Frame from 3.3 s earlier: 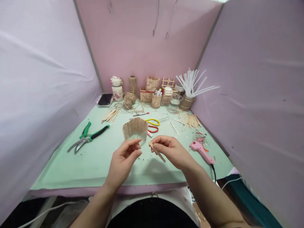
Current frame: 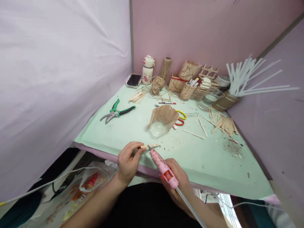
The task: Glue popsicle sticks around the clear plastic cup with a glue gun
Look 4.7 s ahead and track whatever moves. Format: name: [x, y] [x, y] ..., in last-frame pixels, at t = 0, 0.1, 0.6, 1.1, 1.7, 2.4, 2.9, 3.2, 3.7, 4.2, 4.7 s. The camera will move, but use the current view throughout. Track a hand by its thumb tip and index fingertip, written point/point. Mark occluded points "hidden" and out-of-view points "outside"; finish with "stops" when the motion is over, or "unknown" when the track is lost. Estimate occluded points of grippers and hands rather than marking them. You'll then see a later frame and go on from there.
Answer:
left hand: [143, 148]/[144, 145] [143, 148]/[143, 145] [143, 148]/[143, 146] [143, 147]/[143, 146] [143, 147]/[143, 145] [144, 148]/[144, 146] [144, 148]/[143, 146] [145, 150]/[145, 148] [148, 154]/[151, 152] stops
right hand: [163, 172]/[161, 167] [161, 173]/[160, 168] [157, 176]/[159, 170] [156, 177]/[159, 172] [158, 175]/[162, 172] [158, 178]/[163, 173] [163, 178]/[161, 167] [166, 181]/[166, 173] [163, 179]/[167, 178] [162, 179]/[165, 177] [162, 179]/[164, 173]

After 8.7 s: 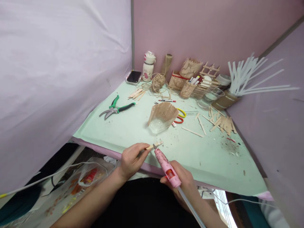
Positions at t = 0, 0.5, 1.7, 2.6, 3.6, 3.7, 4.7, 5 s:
pink hot glue gun: [167, 167] [168, 167] [171, 163] [169, 160] [169, 161] [169, 161] [169, 157] [167, 162]
right hand: [161, 176]/[166, 173] [162, 174]/[167, 172] [166, 172]/[167, 168] [164, 167]/[168, 168] [163, 168]/[166, 167] [163, 168]/[167, 168] [164, 164]/[166, 164] [163, 168]/[166, 168]

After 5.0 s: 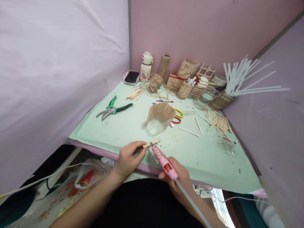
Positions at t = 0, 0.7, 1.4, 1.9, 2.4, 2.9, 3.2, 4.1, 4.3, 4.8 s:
pink hot glue gun: [165, 163] [166, 160] [170, 159] [171, 151] [167, 139] [165, 139] [165, 140] [170, 146] [174, 147] [177, 155]
right hand: [160, 169]/[163, 169] [161, 165]/[164, 166] [165, 164]/[167, 168] [167, 156]/[164, 154] [163, 144]/[161, 147] [159, 144]/[161, 147] [160, 145]/[160, 147] [168, 151]/[164, 147] [171, 152]/[169, 156] [172, 160]/[171, 158]

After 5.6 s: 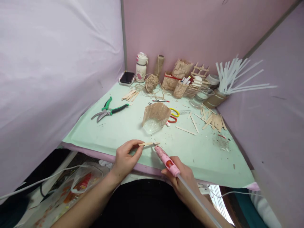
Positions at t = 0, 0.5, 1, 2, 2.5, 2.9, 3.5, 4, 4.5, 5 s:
pink hot glue gun: [168, 161] [174, 157] [177, 155] [188, 143] [181, 148] [178, 149] [191, 141] [186, 146] [186, 146] [185, 148]
wooden popsicle stick: [149, 144] [148, 144] [157, 147] [161, 149] [161, 151] [162, 154] [162, 151] [166, 159] [163, 154] [162, 151]
left hand: [142, 146]/[143, 144] [143, 143]/[143, 142] [152, 146]/[153, 145] [152, 151]/[155, 149] [155, 154]/[159, 153] [158, 156]/[162, 155] [151, 157]/[155, 154] [156, 156]/[159, 156] [158, 149]/[158, 150] [155, 150]/[159, 147]
right hand: [164, 165]/[167, 167] [169, 160]/[172, 161] [170, 153]/[173, 151] [174, 147]/[175, 151] [170, 150]/[172, 148] [171, 151]/[174, 148] [181, 145]/[182, 144] [176, 155]/[173, 158] [173, 155]/[173, 155] [174, 151]/[175, 148]

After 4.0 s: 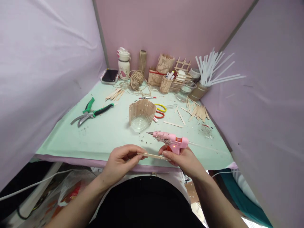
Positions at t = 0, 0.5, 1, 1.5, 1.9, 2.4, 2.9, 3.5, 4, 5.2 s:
pink hot glue gun: [171, 140] [172, 141] [170, 142] [165, 145] [164, 147] [164, 146] [165, 143] [166, 144] [164, 143] [167, 140]
wooden popsicle stick: [153, 156] [150, 151] [149, 149] [152, 150] [152, 152] [152, 150] [151, 151] [150, 150] [151, 150] [154, 149]
left hand: [142, 155]/[145, 154] [144, 147]/[145, 148] [142, 149]/[145, 145] [148, 156]/[154, 150] [149, 156]/[154, 151] [149, 155]/[154, 150] [146, 155]/[151, 150] [146, 154]/[150, 149] [147, 155]/[151, 150] [148, 157]/[154, 152]
right hand: [162, 151]/[160, 154] [159, 150]/[160, 151] [161, 146]/[162, 143] [158, 146]/[161, 146] [160, 148]/[161, 146] [159, 147]/[161, 146] [160, 146]/[162, 143] [158, 146]/[162, 145] [160, 147]/[161, 144] [160, 145]/[163, 142]

